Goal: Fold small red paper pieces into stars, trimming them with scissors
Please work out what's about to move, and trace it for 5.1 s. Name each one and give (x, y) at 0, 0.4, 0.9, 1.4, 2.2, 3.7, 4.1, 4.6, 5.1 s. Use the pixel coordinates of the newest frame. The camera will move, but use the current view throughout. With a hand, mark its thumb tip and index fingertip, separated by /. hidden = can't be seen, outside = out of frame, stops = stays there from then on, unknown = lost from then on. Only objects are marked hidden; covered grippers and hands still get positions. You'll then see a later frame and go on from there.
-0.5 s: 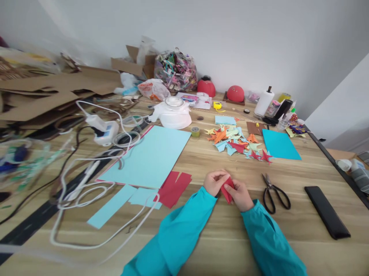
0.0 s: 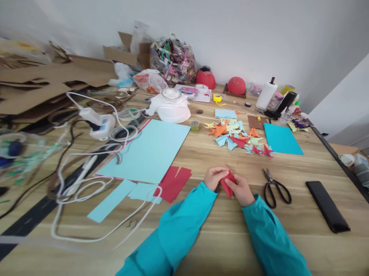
small folded red paper piece: (228, 183) (228, 183) (228, 183) (231, 181) (233, 178) (229, 174) stops
left hand: (229, 171)/(230, 172) (230, 171)/(231, 172) (223, 163)/(227, 165) (233, 175)/(231, 172) (231, 170)/(232, 169) (230, 170)/(228, 167) (233, 173)/(230, 168) (233, 174)/(232, 168) (233, 173)/(232, 170)
right hand: (225, 179)/(227, 183) (224, 179)/(227, 184) (224, 179)/(226, 183) (229, 177)/(229, 178) (231, 175)/(233, 174) (234, 173)/(232, 174) (233, 174)/(232, 175) (232, 175)/(233, 177) (232, 177)/(232, 177)

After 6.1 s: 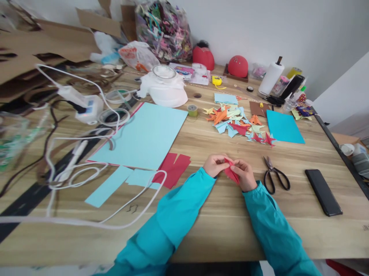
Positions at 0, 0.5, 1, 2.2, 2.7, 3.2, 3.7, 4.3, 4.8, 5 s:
left hand: (232, 164)/(234, 163) (229, 162)/(232, 162) (228, 160)/(230, 159) (227, 156)/(229, 157) (226, 153)/(229, 157) (233, 161)/(231, 160) (228, 154)/(230, 161) (231, 158)/(229, 160) stops

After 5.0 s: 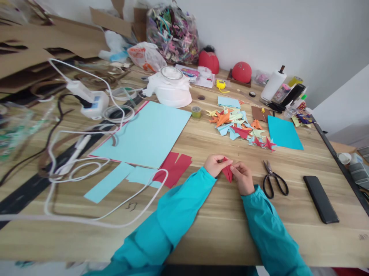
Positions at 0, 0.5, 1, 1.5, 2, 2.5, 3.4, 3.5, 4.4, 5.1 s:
small folded red paper piece: (227, 170) (227, 171) (226, 168) (226, 166) (227, 163) (229, 163) (229, 162) (231, 162) (227, 165) (226, 171)
left hand: (233, 162)/(231, 163) (228, 152)/(230, 164) (234, 163)/(231, 161) stops
right hand: (231, 167)/(233, 171) (230, 167)/(232, 172) (230, 168)/(232, 171) (229, 169)/(230, 173) (227, 170)/(227, 174) (227, 172)/(228, 173) (228, 169)/(226, 175) (228, 169)/(227, 174) (225, 171)/(227, 179) (225, 171)/(227, 180)

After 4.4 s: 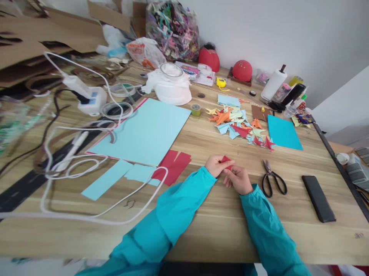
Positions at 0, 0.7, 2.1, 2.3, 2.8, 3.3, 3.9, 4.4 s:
left hand: (234, 162)/(230, 166) (234, 159)/(230, 166) (233, 158)/(230, 158) (230, 153)/(230, 159) (235, 162)/(233, 158) (233, 161)/(232, 161) (236, 163)/(229, 167) (226, 149)/(229, 160)
right hand: (225, 170)/(226, 177) (225, 169)/(226, 179) (226, 169)/(229, 178) (225, 170)/(228, 178) (231, 165)/(231, 173) stops

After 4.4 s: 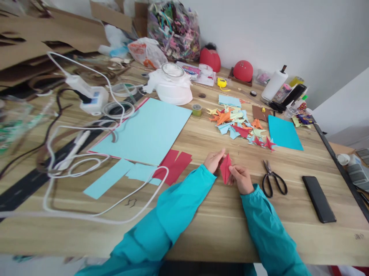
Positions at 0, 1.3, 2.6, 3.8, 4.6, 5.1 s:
small folded red paper piece: (225, 168) (233, 163) (229, 162) (225, 161) (230, 169) (231, 171)
left hand: (226, 149)/(229, 160) (234, 163)/(234, 159) (235, 163)/(232, 164) (235, 162)/(232, 162) (231, 170)/(230, 170) (232, 172)/(232, 171)
right hand: (230, 166)/(229, 177) (236, 162)/(236, 164) (226, 170)/(227, 172) (231, 164)/(229, 169) (231, 171)/(230, 171) (233, 172)/(232, 171)

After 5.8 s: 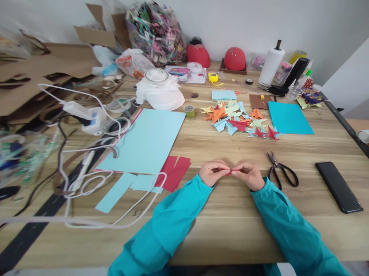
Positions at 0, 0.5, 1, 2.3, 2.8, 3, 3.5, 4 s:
small folded red paper piece: (230, 172) (230, 172) (229, 174) (232, 168) (230, 163) (229, 163) (231, 165) (229, 163)
left hand: (231, 171)/(231, 172) (232, 173)/(232, 173) (232, 171)/(231, 173) (235, 175)/(233, 169) (228, 166)/(225, 160) (227, 165)/(224, 160) (229, 166)/(226, 165) (230, 166)/(226, 164)
right hand: (233, 173)/(233, 172) (231, 175)/(232, 174) (232, 173)/(234, 175) (233, 169)/(236, 175) (231, 172)/(235, 179) (230, 172)/(234, 181) (232, 169)/(233, 178) (229, 172)/(231, 179)

